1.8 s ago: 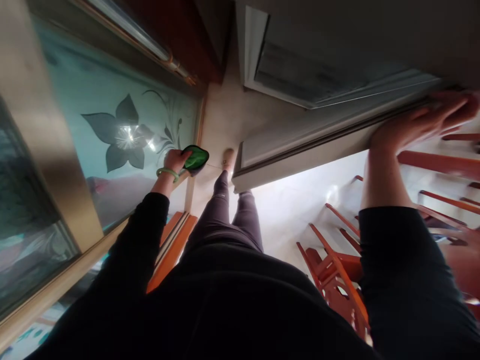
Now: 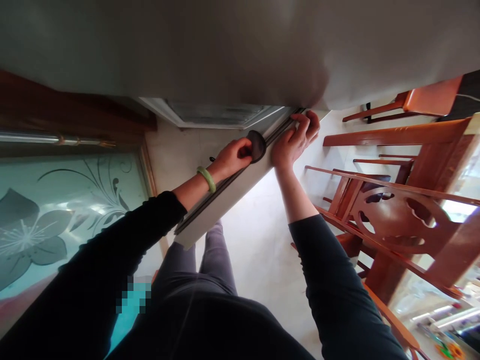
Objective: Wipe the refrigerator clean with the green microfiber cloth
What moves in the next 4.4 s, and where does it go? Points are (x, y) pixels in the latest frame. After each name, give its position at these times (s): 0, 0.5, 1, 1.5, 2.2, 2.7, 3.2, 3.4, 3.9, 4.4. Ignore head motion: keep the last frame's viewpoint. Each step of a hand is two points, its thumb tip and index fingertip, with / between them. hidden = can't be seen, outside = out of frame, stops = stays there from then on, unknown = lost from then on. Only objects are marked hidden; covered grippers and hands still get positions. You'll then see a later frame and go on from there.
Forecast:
green and gray microfiber cloth: (254, 146) (278, 122) (281, 121) (255, 133) (266, 123) (266, 121) (289, 118) (288, 114) hidden hidden
left hand: (249, 159)/(254, 151) (274, 135)/(277, 127) (270, 136)/(278, 126) (256, 123)/(261, 122) (261, 147)/(270, 128) (261, 136)/(269, 124) (278, 125)/(280, 131) (276, 125)/(285, 120) (292, 110)/(296, 109) (314, 107)/(295, 108)
right hand: (292, 135)/(290, 118) (289, 137)/(294, 117) (287, 138)/(289, 116) (288, 131)/(284, 123) (294, 137)/(283, 129) (292, 145)/(279, 132) stops

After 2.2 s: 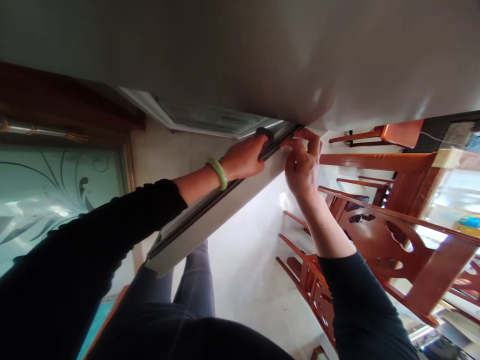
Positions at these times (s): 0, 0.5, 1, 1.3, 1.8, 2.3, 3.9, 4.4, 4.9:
green and gray microfiber cloth: (263, 136) (264, 134) (287, 134) (285, 130) hidden hidden (262, 151) hidden hidden
left hand: (256, 161)/(266, 142) (257, 149)/(267, 138) (275, 140)/(276, 145) (273, 139)/(282, 135) (290, 126)/(294, 125) (312, 126)/(293, 125) (240, 157)/(267, 152) unknown
right hand: (291, 154)/(281, 144) (289, 161)/(277, 147) (283, 159)/(277, 146) (283, 159)/(275, 146) (284, 159)/(273, 147) (286, 158)/(275, 144) (287, 163)/(288, 147) stops

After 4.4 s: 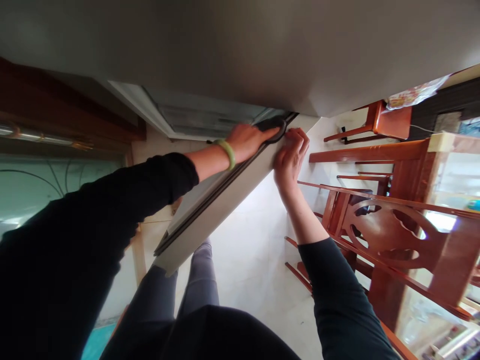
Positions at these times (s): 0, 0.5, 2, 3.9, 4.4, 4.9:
green and gray microfiber cloth: hidden hidden (241, 158) (232, 153) (196, 199) (198, 191)
lower refrigerator door: (229, 188) (231, 186) (255, 169) (232, 178) (242, 172) (243, 174)
right hand: (285, 152)/(285, 134) (285, 151)/(285, 135) (283, 152)/(282, 133) (271, 148)/(268, 133) (277, 149)/(268, 136) unknown

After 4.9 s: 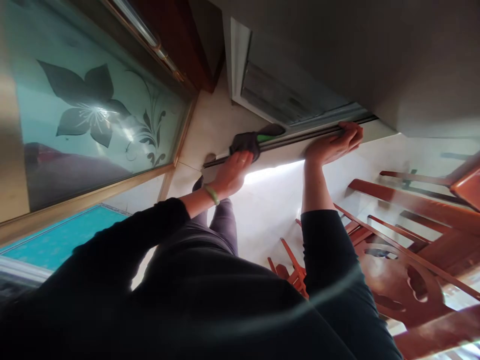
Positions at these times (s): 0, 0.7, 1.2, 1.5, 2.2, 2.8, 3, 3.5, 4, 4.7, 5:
green and gray microfiber cloth: (251, 144) (240, 151) (238, 154) (209, 172) (215, 164) (215, 167) (186, 175) (171, 155) (159, 155) (174, 179) (165, 181)
lower refrigerator door: (289, 151) (289, 153) (290, 155) (291, 158) (289, 159) (292, 159) (291, 153) (280, 149) (262, 142) (235, 134) (235, 134)
left hand: (248, 167)/(255, 153) (244, 176)/(252, 158) (231, 182)/(239, 165) (220, 190)/(228, 174) (214, 191)/(221, 174) (201, 186)/(211, 183) (181, 185)/(182, 186) (156, 168)/(159, 164) (154, 153)/(169, 155) (120, 174)/(137, 149) (169, 175)/(174, 157)

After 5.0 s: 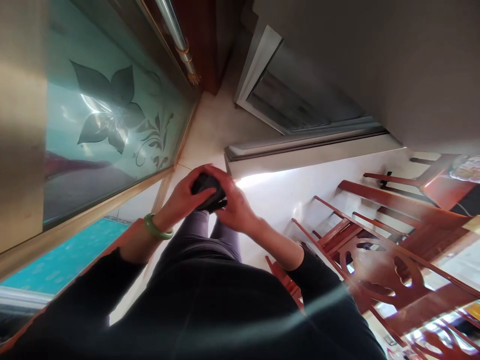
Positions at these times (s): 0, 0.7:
green and gray microfiber cloth: (209, 192) (276, 160)
left hand: (212, 185)/(210, 166) (278, 162)/(284, 148)
right hand: (215, 200)/(204, 166) (335, 123)/(345, 111)

